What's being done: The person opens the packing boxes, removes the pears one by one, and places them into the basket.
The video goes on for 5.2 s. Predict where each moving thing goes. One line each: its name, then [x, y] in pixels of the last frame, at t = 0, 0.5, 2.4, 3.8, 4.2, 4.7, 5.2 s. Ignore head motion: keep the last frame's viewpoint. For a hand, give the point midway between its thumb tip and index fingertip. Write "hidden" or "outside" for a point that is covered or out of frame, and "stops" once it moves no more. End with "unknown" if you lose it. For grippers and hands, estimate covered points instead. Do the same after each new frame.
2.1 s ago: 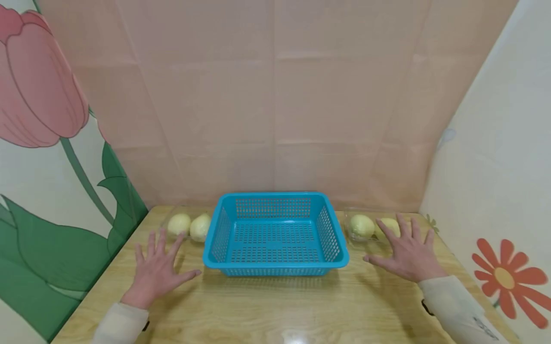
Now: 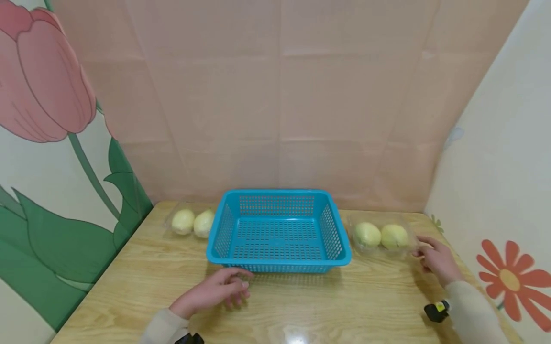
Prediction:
clear plastic clamshell box: [381, 236] [387, 244] [350, 299] [282, 298] stops
pale yellow pear: [394, 238] [400, 246] [363, 301] [294, 297] stops
pale yellow pear: [367, 236] [371, 244] [330, 298] [262, 294] stops
left hand: [259, 280] [260, 276] [267, 270] [255, 296] [253, 301] [252, 309] [253, 310]
right hand: [430, 242] [436, 249] [403, 312] [332, 312] [312, 296] [255, 316] [249, 313]

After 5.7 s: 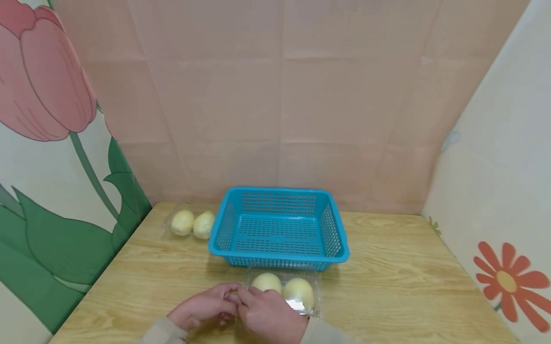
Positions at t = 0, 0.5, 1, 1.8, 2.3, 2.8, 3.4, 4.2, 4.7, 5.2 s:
right hand: [254, 310] [255, 309] [255, 309] [257, 309] [282, 312] [283, 311] [287, 294] [306, 297] stops

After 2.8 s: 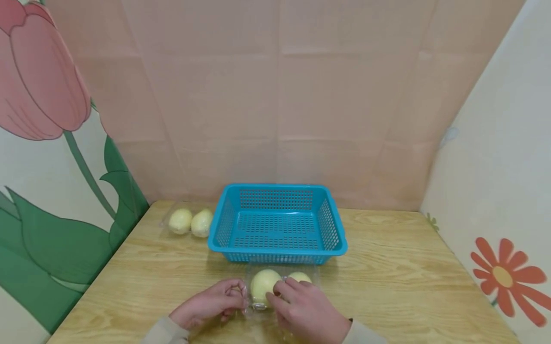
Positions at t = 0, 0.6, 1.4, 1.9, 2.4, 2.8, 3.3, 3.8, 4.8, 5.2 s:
pale yellow pear: [299, 280] [299, 280] [299, 280] [296, 294] [296, 291] [296, 290] [299, 288] [318, 291] [345, 235] [337, 223]
right hand: [283, 305] [286, 289] [305, 292] [306, 293] [306, 293] [304, 293] [307, 291] [325, 294] [354, 240] [346, 228]

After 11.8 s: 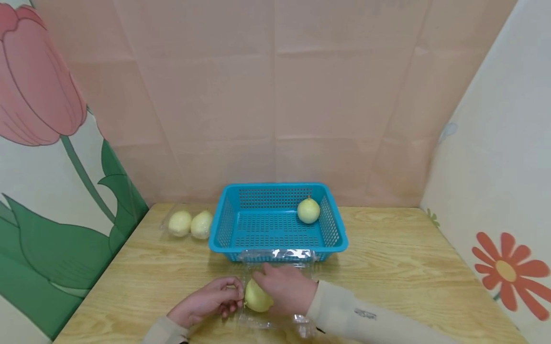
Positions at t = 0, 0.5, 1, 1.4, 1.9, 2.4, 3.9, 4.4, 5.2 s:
pale yellow pear: [259, 295] [261, 300] [270, 300] [281, 300] [300, 299] [320, 295] [326, 222] [317, 212] [309, 216]
right hand: [273, 299] [272, 301] [282, 302] [293, 302] [312, 301] [334, 297] [337, 221] [325, 210] [317, 212]

